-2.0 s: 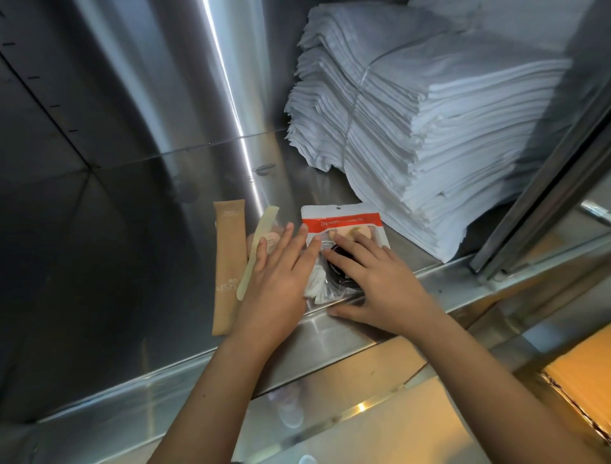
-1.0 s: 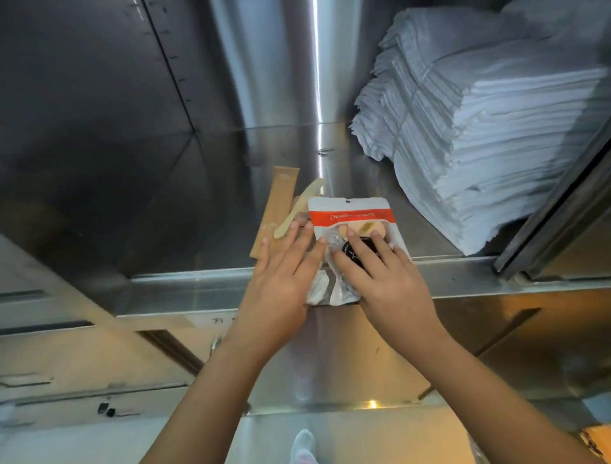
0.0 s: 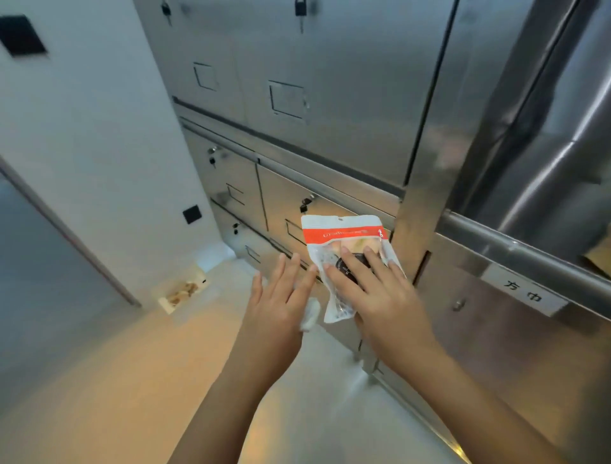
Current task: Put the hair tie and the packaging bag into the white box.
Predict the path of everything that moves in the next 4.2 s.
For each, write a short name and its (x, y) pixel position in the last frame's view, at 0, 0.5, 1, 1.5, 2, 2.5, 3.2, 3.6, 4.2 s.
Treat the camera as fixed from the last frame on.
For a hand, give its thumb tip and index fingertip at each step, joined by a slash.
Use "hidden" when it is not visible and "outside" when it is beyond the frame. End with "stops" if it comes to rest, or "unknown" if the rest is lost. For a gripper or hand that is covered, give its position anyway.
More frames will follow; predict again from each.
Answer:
white packaging bag with red stripe: (347, 258) (154, 266) (154, 197) (129, 169) (91, 149) (108, 148) (133, 204) (154, 239) (175, 266)
pale fabric hair tie: (310, 313) (126, 319) (137, 231) (115, 195) (69, 168) (92, 162) (131, 224) (151, 259) (168, 282)
left hand: (283, 327)/(306, 270) (106, 336)/(112, 288) (124, 240)/(126, 204) (109, 199)/(102, 167) (63, 173)/(58, 141) (86, 167)/(78, 141) (126, 233)/(122, 213) (148, 266)/(144, 246) (166, 289)/(160, 273)
right hand: (356, 304)/(337, 267) (179, 300)/(144, 273) (174, 218)/(149, 200) (148, 185)/(124, 173) (107, 167)/(84, 153) (124, 160)/(106, 152) (140, 211)/(131, 210) (160, 246)/(152, 243) (182, 275)/(173, 270)

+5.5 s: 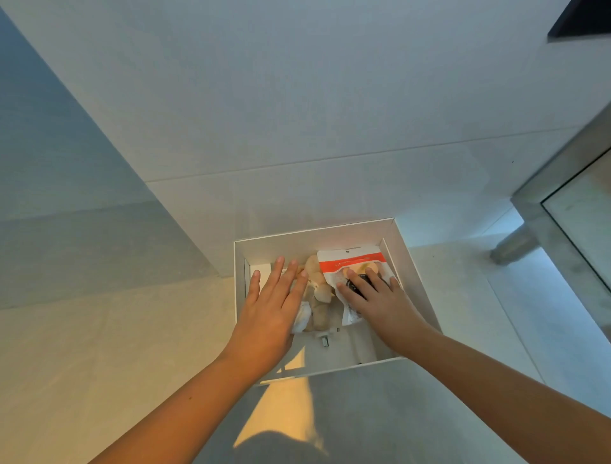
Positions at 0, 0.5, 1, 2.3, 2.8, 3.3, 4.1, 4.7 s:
pale fabric hair tie: (302, 317) (303, 317) (314, 315) (289, 347) (288, 353) (292, 357) hidden hidden
left hand: (273, 342)/(293, 280) (276, 343)/(296, 283) (308, 304)/(310, 257) (261, 316)/(252, 295) (260, 332)/(255, 294) (269, 312)/(261, 296) (315, 241)/(304, 199) unknown
right hand: (379, 326)/(349, 284) (358, 321)/(339, 287) (325, 317)/(310, 281) (298, 353)/(287, 337) (286, 355)/(265, 323) (292, 356)/(270, 323) (388, 215)/(386, 170) unknown

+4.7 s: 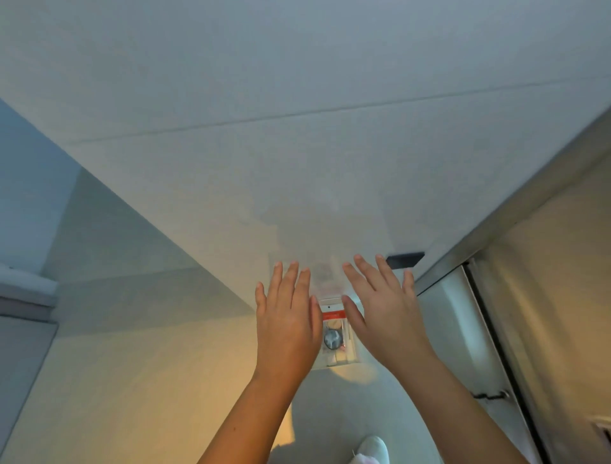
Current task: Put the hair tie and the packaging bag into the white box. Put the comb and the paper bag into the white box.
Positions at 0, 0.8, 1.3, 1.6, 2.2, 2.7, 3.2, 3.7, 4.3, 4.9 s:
left hand: (310, 302)/(304, 276) (287, 245)/(275, 145) unknown
right hand: (344, 294)/(346, 262) (374, 211)/(399, 78) unknown

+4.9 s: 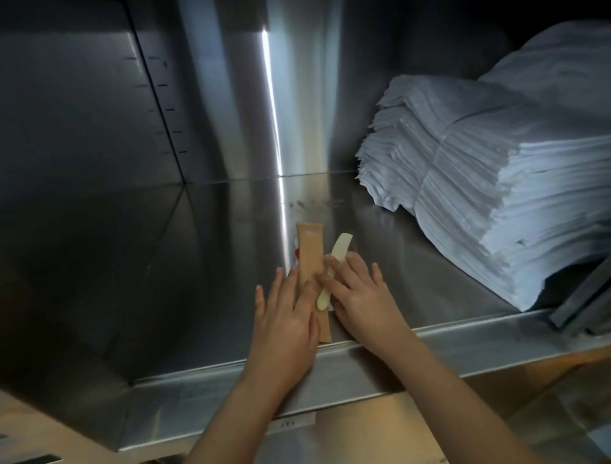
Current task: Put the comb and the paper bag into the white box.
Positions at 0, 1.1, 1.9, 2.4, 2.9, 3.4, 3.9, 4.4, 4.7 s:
cream plastic comb: (333, 270) (329, 298) (268, 326) (268, 324) (274, 322) (258, 329) outside hidden hidden
long brown paper bag: (311, 273) (311, 273) (311, 273) (304, 282) (325, 285) (332, 286) (237, 371) outside hidden
left hand: (308, 321)/(311, 284) (316, 302)/(318, 264) (243, 326)/(267, 283) (252, 321)/(269, 286) (250, 329)/(272, 283) (254, 315)/(269, 269) outside/(14, 429) unknown
right hand: (333, 307)/(323, 278) (339, 304)/(314, 295) (338, 302)/(312, 280) (314, 289)/(283, 275) (321, 297)/(304, 282) (317, 300)/(285, 263) (180, 375)/(165, 297) outside unknown

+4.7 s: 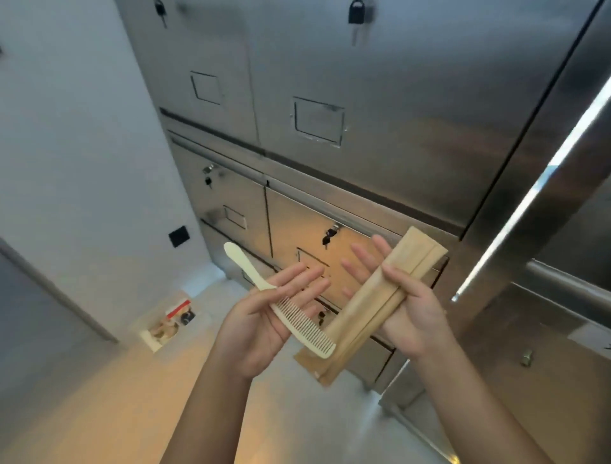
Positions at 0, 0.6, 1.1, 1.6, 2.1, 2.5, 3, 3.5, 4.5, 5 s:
cream plastic comb: (281, 302) (164, 248) (149, 187) (56, 184) (76, 213) (126, 262) (150, 295) (153, 308) (147, 315) (151, 313)
long brown paper bag: (373, 304) (252, 250) (225, 223) (152, 216) (143, 236) (167, 270) (182, 290) (184, 296) (178, 313) (187, 316)
left hand: (291, 288)/(311, 265) (178, 251)/(200, 238) (154, 218)/(173, 210) (82, 215)/(101, 205) (89, 234)/(100, 227) (129, 272)/(138, 265) (150, 296)/(156, 291) (155, 311)/(156, 305) (146, 322)/(147, 316) (152, 320)/(153, 314)
right hand: (379, 264)/(368, 234) (243, 218)/(229, 205) (214, 197)/(200, 191) (138, 192)/(129, 191) (131, 220)/(126, 219) (157, 258)/(151, 256) (173, 281)/(168, 278) (176, 288)/(171, 284) (178, 318)/(168, 315) (190, 314)/(176, 318)

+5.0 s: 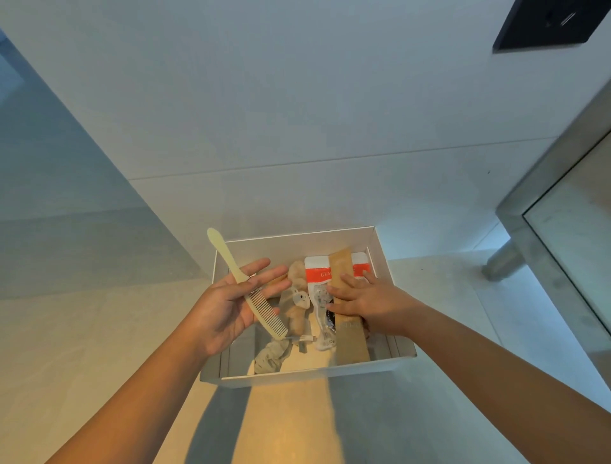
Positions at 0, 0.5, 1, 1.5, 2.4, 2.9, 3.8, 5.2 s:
cream plastic comb: (247, 286) (286, 285) (319, 290) (358, 292) (350, 294) (358, 263) stops
left hand: (262, 280)/(275, 261) (299, 281)/(316, 268) (328, 301)/(341, 285) (298, 284)/(308, 260) (291, 292)/(300, 269) (290, 284)/(293, 256) unknown
right hand: (358, 312)/(321, 298) (328, 276)/(326, 235) (312, 262)/(300, 251) (347, 308)/(320, 290) (331, 361)/(318, 290) (321, 329)/(324, 275) unknown

